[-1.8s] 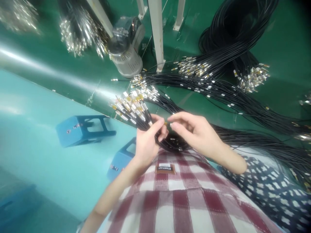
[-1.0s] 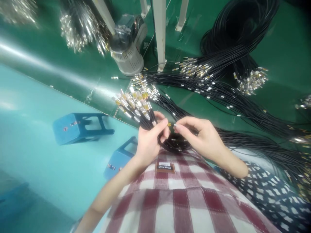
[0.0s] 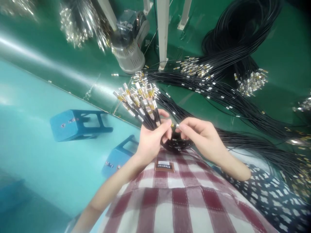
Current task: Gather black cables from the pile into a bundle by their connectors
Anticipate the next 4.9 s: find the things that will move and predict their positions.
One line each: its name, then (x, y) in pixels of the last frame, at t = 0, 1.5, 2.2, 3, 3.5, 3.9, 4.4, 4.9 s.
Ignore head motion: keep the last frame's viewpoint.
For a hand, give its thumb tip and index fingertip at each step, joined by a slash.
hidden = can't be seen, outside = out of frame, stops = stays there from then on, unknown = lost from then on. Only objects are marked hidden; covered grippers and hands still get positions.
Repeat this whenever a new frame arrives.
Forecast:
bundle of black cables with connectors: (149, 117) (147, 117) (145, 117) (143, 114) (139, 115) (83, 85) (139, 116) (142, 126)
left hand: (172, 121)/(167, 117) (168, 117)/(167, 121) (166, 117)/(169, 114) (163, 115)/(165, 122) (151, 110)/(155, 125) unknown
right hand: (180, 126)/(181, 137) (182, 125)/(177, 138) (177, 133)/(177, 139) (166, 124)/(169, 134) (182, 126)/(182, 130) (210, 127)/(203, 123) (146, 134)/(149, 127) (146, 137)/(148, 139)

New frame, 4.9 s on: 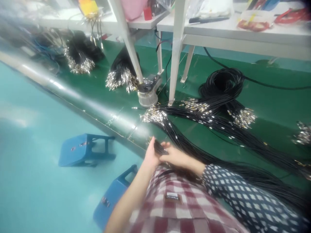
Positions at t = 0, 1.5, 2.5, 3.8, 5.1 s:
bundle of black cables with connectors: (158, 148) (152, 141) (150, 134) (148, 138) (147, 131)
single black cable with connector: hidden (183, 136) (175, 143) (167, 139) hidden
left hand: (153, 135)/(160, 143) (162, 138)/(156, 153) (165, 133)/(164, 136) (160, 134)/(162, 133) (160, 130)/(161, 128)
right hand: (162, 159)/(163, 161) (182, 143)/(182, 142) (183, 150)/(185, 159) (170, 144)/(174, 153) (179, 142)/(182, 147)

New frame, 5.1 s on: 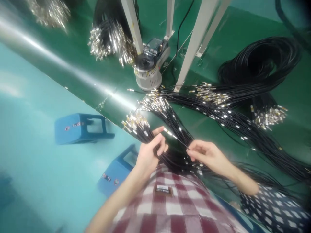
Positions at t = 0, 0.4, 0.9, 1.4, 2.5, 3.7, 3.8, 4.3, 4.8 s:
bundle of black cables with connectors: (145, 135) (150, 143) (148, 146) (147, 144) (148, 132) (152, 138) (153, 138) (153, 143) (156, 142)
single black cable with connector: (179, 140) (183, 156) (172, 152) (174, 153) hidden hidden hidden hidden hidden
single black cable with connector: hidden hidden hidden hidden (179, 126) (184, 144) (184, 149) (187, 159) (180, 152)
left hand: (163, 135)/(164, 130) (175, 151)/(173, 148) (172, 154)/(168, 152) (167, 147)/(162, 147) (158, 128)/(159, 135) (169, 139)/(171, 133) (173, 141)/(174, 138) (178, 148)/(178, 139) (179, 146)/(178, 147)
right hand: (186, 151)/(189, 155) (192, 167)/(195, 170) (175, 159)/(178, 159) (185, 160)/(182, 161) (182, 126)/(183, 128) (193, 161)/(192, 162) (194, 164)/(193, 165) (199, 173)/(198, 174) (184, 160)/(186, 168)

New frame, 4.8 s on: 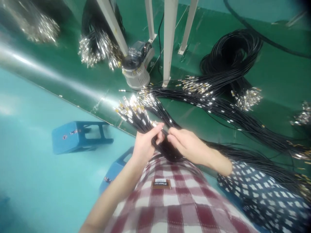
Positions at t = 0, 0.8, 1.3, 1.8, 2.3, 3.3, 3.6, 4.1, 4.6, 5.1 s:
single black cable with connector: (165, 131) (161, 123) hidden hidden hidden hidden hidden hidden hidden hidden
single black cable with connector: hidden hidden hidden (170, 113) (165, 127) (162, 123) (164, 123) (169, 124) (164, 127) (160, 132)
left hand: (163, 125)/(163, 127) (159, 120)/(163, 119) (151, 117)/(155, 124) (150, 117)/(147, 132) (163, 127)/(165, 120) (170, 133)/(165, 136) (168, 130)/(167, 129) (170, 125)/(169, 128) (164, 126)/(166, 130) (159, 124)/(158, 127)
right hand: (170, 137)/(173, 145) (162, 127)/(162, 136) (171, 124)/(173, 132) (170, 113)/(172, 115) (174, 138)/(178, 141) (158, 114)/(165, 119) (162, 113)/(167, 118) (167, 119)/(173, 123) (164, 118)/(165, 120) (165, 141)/(169, 144)

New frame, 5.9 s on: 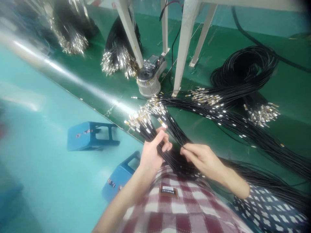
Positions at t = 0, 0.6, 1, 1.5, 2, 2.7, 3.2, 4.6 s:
single black cable with connector: hidden hidden hidden hidden hidden hidden (174, 124) (184, 146)
left hand: (164, 130)/(165, 129) (172, 137)/(170, 141) (171, 137)/(170, 142) (171, 137)/(170, 142) (165, 130)/(168, 128) (164, 131)/(167, 136) (158, 132)/(157, 133) (179, 139)/(175, 142)
right hand: (184, 151)/(188, 161) (178, 144)/(176, 150) (176, 141)/(177, 151) (172, 140)/(175, 151) (185, 144)/(183, 153) (193, 155)/(196, 159) (173, 127)/(177, 129) (195, 154)/(195, 160)

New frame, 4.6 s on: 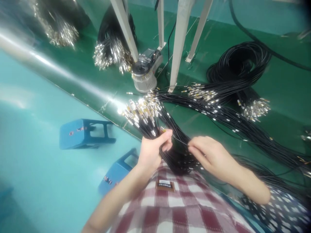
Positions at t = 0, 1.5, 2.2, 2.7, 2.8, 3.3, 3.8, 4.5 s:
bundle of black cables with connectors: (150, 128) (140, 126) (141, 133) (143, 132) (143, 132) (143, 131) (144, 130) (151, 126)
small bunch of black cables: hidden (168, 111) (176, 110) (187, 133) (187, 134) (185, 135) (185, 136) (180, 140)
left hand: (174, 133)/(170, 136) (150, 124)/(149, 131) (157, 131)/(156, 135) (162, 133)/(164, 130) (163, 133)/(165, 133) (164, 133)/(161, 133) (164, 132)/(165, 126) (172, 128)/(172, 127)
right hand: (190, 148)/(190, 154) (171, 118)/(172, 119) (178, 119)/(181, 126) (193, 144)/(197, 153) (193, 145)/(196, 153) (191, 147)/(195, 155) (192, 147)/(197, 157) (188, 148)/(186, 157)

